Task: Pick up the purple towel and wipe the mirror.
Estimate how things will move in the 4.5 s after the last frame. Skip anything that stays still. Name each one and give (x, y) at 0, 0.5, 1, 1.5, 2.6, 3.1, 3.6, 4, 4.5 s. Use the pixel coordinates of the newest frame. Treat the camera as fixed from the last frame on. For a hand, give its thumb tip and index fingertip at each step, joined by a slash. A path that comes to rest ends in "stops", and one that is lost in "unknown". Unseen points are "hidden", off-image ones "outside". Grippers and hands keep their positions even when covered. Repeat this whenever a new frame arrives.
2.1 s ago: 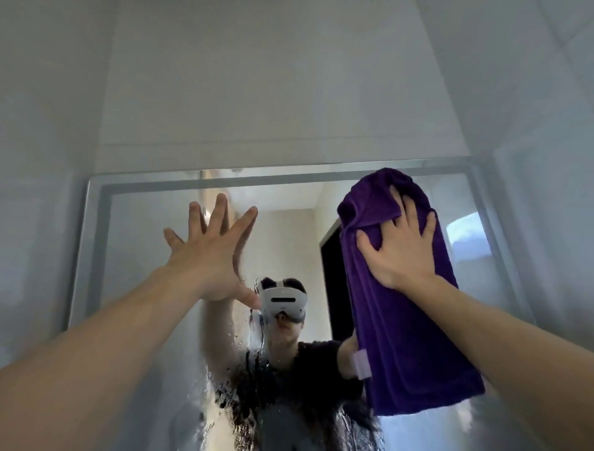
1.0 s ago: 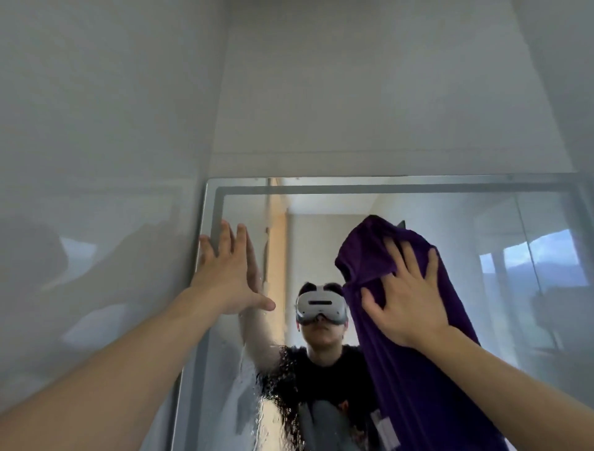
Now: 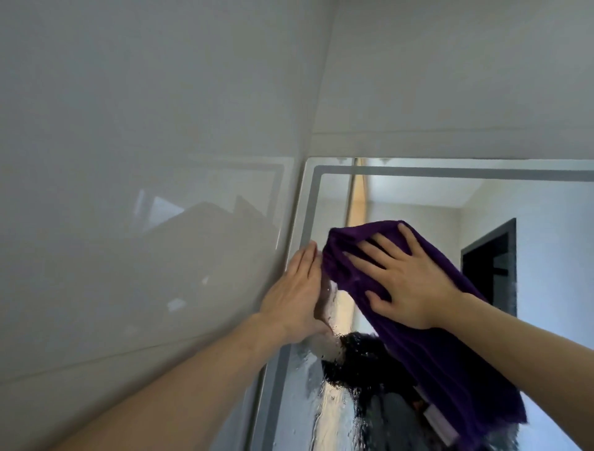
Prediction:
purple towel: (432, 335) (353, 252) (363, 410) (525, 382) outside outside outside outside outside
left hand: (338, 332)/(323, 243) (310, 297)/(311, 215) (306, 294)/(314, 234) (363, 329)/(393, 258) (498, 360)/(529, 289) (550, 410)/(589, 323) outside outside outside
right hand: (366, 293)/(349, 254) (318, 198)/(328, 164) (310, 353)/(301, 310) (460, 303)/(460, 254) outside outside/(582, 417) outside outside outside

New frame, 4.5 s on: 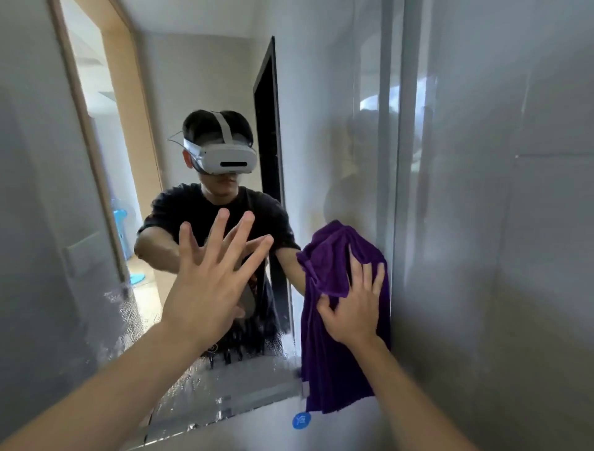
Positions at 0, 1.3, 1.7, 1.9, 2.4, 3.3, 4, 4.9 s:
purple towel: (343, 316) (366, 341) (297, 327) (226, 345) (254, 388) (200, 402) (41, 361) (107, 315)
left hand: (237, 321)/(258, 235) (237, 314)/(259, 234) (206, 334)/(209, 245) (121, 377)/(117, 273) (110, 373)/(107, 276) (14, 398)/outside outside outside
right hand: (323, 290)/(335, 259) (349, 332)/(374, 295) (298, 306)/(332, 283) (188, 336)/(204, 294) (237, 391)/(225, 369) (178, 423)/(162, 400) outside (40, 310)/(20, 250)

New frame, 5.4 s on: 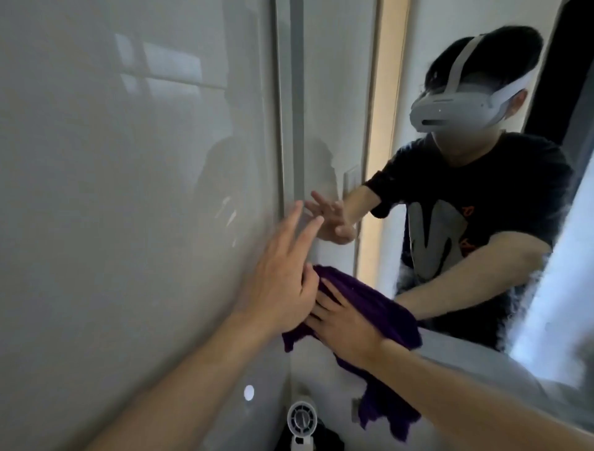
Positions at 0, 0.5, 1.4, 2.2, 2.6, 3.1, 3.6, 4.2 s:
purple towel: (362, 339) (461, 387) outside outside outside hidden outside outside
left hand: (312, 260)/(319, 213) (306, 282)/(344, 235) (305, 325)/(322, 271) outside outside outside outside outside
right hand: (329, 330)/(304, 302) (444, 391)/(402, 366) outside/(579, 263) outside outside outside outside outside

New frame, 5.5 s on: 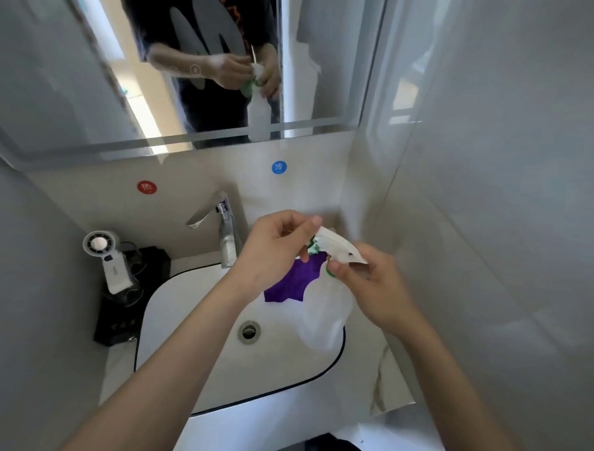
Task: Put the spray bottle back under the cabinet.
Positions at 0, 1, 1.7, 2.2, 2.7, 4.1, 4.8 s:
white spray bottle with green trigger: (328, 296) (230, 394) (242, 398) (241, 376) (245, 374) (244, 363) (282, 443)
left hand: (316, 220)/(319, 235) (209, 273)/(216, 302) (217, 296)/(227, 316) (222, 299)/(228, 297) (223, 285)/(226, 307) (221, 280)/(231, 282) (287, 402)/(285, 402)
right hand: (331, 263)/(331, 260) (244, 294)/(234, 321) (247, 315)/(240, 341) (249, 301)/(240, 322) (253, 298)/(244, 322) (250, 285)/(244, 309) (340, 337)/(319, 347)

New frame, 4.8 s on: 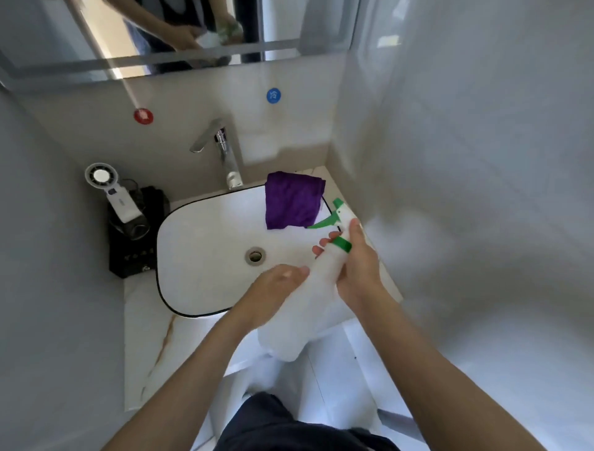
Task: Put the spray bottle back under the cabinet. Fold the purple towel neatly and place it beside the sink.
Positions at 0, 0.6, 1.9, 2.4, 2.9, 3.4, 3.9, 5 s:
purple towel: (293, 200) (293, 200) (293, 200) (293, 200) (293, 200) (293, 200) (293, 200) (300, 171)
white spray bottle with green trigger: (310, 293) (365, 403) (316, 325) (310, 322) hidden hidden hidden hidden
left hand: (310, 270)/(306, 278) (378, 440)/(348, 396) (323, 338)/(315, 325) (311, 328)/(304, 319) (337, 380)/(343, 376) (331, 313)/(342, 307) (285, 236)/(299, 228) (298, 116)/(287, 114)
right hand: (349, 221)/(332, 230) (376, 383)/(377, 377) (322, 313)/(328, 302) (327, 333)/(331, 317) (366, 366)/(358, 365) (371, 301)/(363, 302) (327, 201)/(327, 203) (282, 60)/(293, 73)

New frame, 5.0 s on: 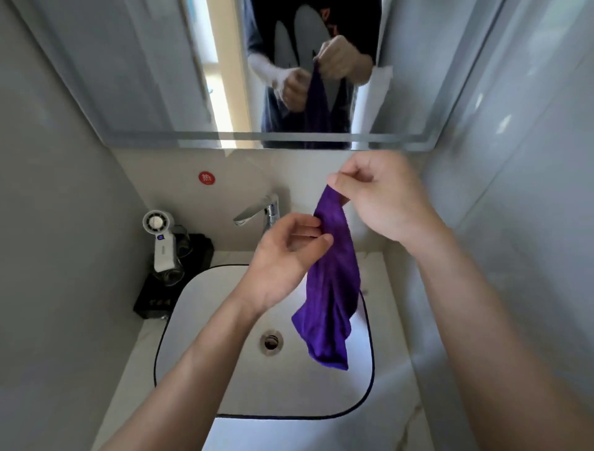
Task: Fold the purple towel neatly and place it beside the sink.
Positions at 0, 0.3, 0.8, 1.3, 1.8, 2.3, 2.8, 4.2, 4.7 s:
purple towel: (329, 284) (266, 270) (200, 230) (162, 294) (164, 309) (169, 278) (162, 302) (180, 265) (143, 236)
left hand: (332, 239)/(322, 228) (299, 204)/(290, 172) (141, 205)/(146, 226) (94, 223)/(105, 219) (70, 326)/(69, 305) (36, 280)/(56, 271) (60, 276)/(105, 258) outside/(0, 164) outside
right hand: (328, 175)/(336, 192) (261, 88)/(263, 110) outside (144, 306)/(143, 300) (166, 274)/(167, 273) (190, 223)/(184, 213) (190, 247)/(206, 280) (253, 182)/(262, 158) (245, 193)/(237, 185)

